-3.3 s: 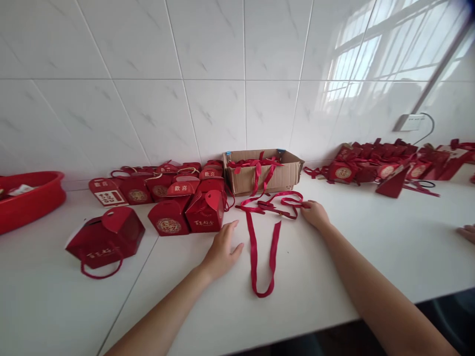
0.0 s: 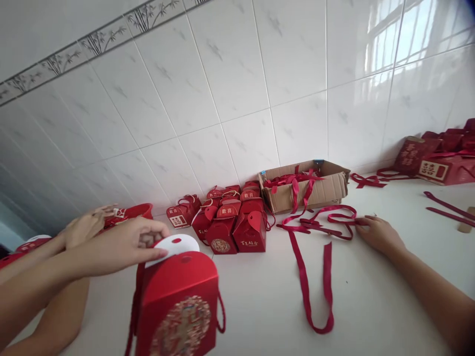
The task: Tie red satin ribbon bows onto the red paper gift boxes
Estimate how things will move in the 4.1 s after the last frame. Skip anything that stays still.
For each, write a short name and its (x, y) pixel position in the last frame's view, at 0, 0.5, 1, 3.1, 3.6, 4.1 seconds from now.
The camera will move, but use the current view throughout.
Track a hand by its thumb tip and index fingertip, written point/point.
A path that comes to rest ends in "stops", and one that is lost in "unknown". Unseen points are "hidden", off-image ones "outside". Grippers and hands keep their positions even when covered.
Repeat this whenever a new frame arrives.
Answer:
red gift box with round gold emblem and red cord handles: (177, 305) (237, 276) (238, 268) (252, 260) stops
red gift box with cream label: (178, 216) (178, 216) (178, 216) (178, 216) (176, 212) (150, 246)
dark red gift box with gold rope handles: (190, 204) (190, 204) (190, 204) (190, 204) (180, 197) (106, 253)
left hand: (177, 225)/(176, 225) (224, 286)/(227, 243) (233, 279)/(237, 252) (184, 196)/(182, 193) (174, 198)/(171, 198) (132, 220)/(128, 219)

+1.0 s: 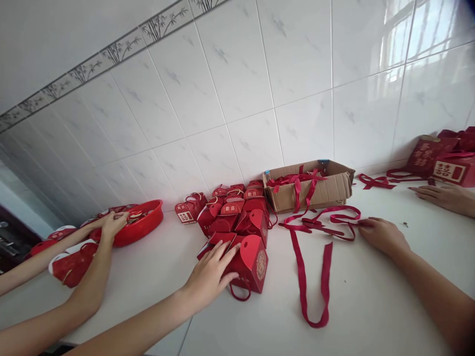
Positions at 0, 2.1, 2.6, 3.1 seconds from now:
red gift box with round gold emblem and red cord handles: (239, 262) (253, 255) stops
red gift box with cream label: (186, 212) (186, 212) (184, 208) (159, 236)
dark red gift box with gold rope handles: (197, 201) (197, 201) (188, 194) (122, 240)
left hand: (233, 271)/(238, 246) (192, 193)/(190, 190) (182, 194)/(179, 194) (144, 213)/(140, 212)

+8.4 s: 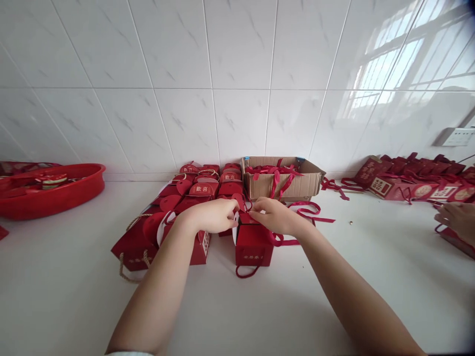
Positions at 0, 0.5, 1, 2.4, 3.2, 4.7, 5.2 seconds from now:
red satin ribbon: (281, 240) (247, 216) (254, 215) (259, 218) (266, 214) (264, 186) (266, 188)
left hand: (238, 224)/(234, 221) (233, 219)/(245, 208) (207, 169)/(202, 155) (229, 216)/(214, 210) (217, 167)/(223, 174) (252, 180)/(261, 170) (264, 202)/(261, 193)
right hand: (249, 213)/(261, 223) (244, 217)/(247, 229) (272, 215)/(267, 208) (286, 231)/(286, 222) (294, 177)/(293, 190) (283, 175)/(277, 163) (275, 180)/(275, 163)

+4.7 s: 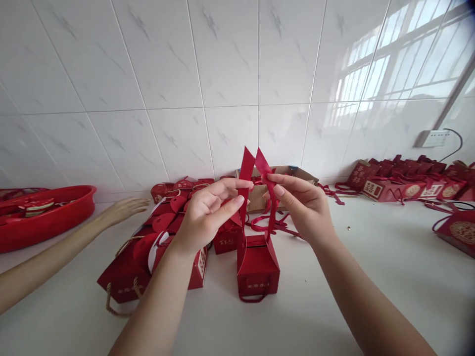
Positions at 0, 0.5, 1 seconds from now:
red satin ribbon: (256, 203) (259, 203) (251, 214)
left hand: (244, 196)/(253, 186) (258, 218)/(255, 209) (249, 195)/(246, 193)
right hand: (275, 190)/(268, 178) (268, 195)/(267, 177) (277, 199)/(257, 206)

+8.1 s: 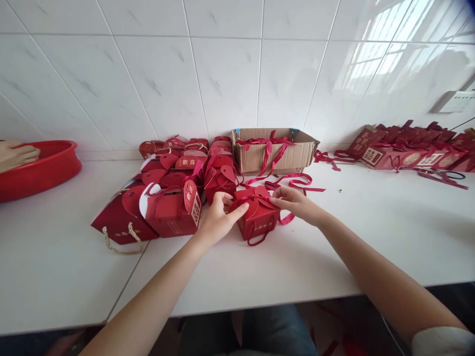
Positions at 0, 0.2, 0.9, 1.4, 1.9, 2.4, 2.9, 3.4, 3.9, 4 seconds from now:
red gift box with round gold emblem and red cord handles: (257, 215) (258, 214) (258, 225) (256, 235) (270, 215) (269, 234) (263, 234) (258, 227) (254, 230) (255, 231)
red satin ribbon: (255, 198) (258, 199) (256, 212) (256, 211) (264, 194) (273, 208) (267, 209) (257, 210) (254, 214) (254, 214)
left hand: (247, 204)/(233, 200) (248, 205)/(238, 199) (230, 213)/(228, 220) (238, 205)/(246, 207) (241, 185)/(249, 181) (264, 212)/(276, 209) (260, 206)/(269, 212) (232, 212)/(233, 214) (239, 207)/(226, 215) (239, 207)/(225, 215)
right hand: (272, 198)/(276, 203) (271, 204)/(277, 208) (281, 205)/(294, 211) (289, 218)/(296, 231) (297, 188)/(292, 199) (270, 213)/(273, 217) (269, 216)/(271, 219) (276, 212)/(285, 215) (277, 217)/(281, 221) (278, 218)/(282, 221)

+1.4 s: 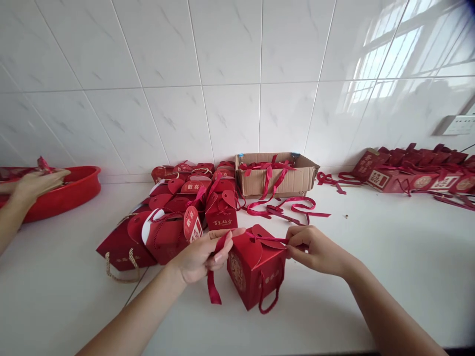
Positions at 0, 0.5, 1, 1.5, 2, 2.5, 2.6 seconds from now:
red gift box with round gold emblem and red cord handles: (256, 265) (270, 243) (270, 265) (264, 264) (259, 256) (256, 259) (256, 259)
red satin ribbon: (257, 238) (264, 220) (274, 236) (268, 236) (258, 237) (255, 241) (256, 241)
left hand: (235, 235)/(244, 236) (239, 215)/(247, 209) (261, 243)/(274, 240) (258, 236)/(266, 243) (230, 240)/(231, 243) (238, 235)/(225, 243) (237, 235)/(224, 243)
right hand: (290, 248)/(297, 264) (295, 217)/(291, 228) (267, 244)/(271, 248) (267, 246)/(269, 250) (275, 242)/(284, 245) (276, 247)/(280, 252) (277, 248)/(281, 253)

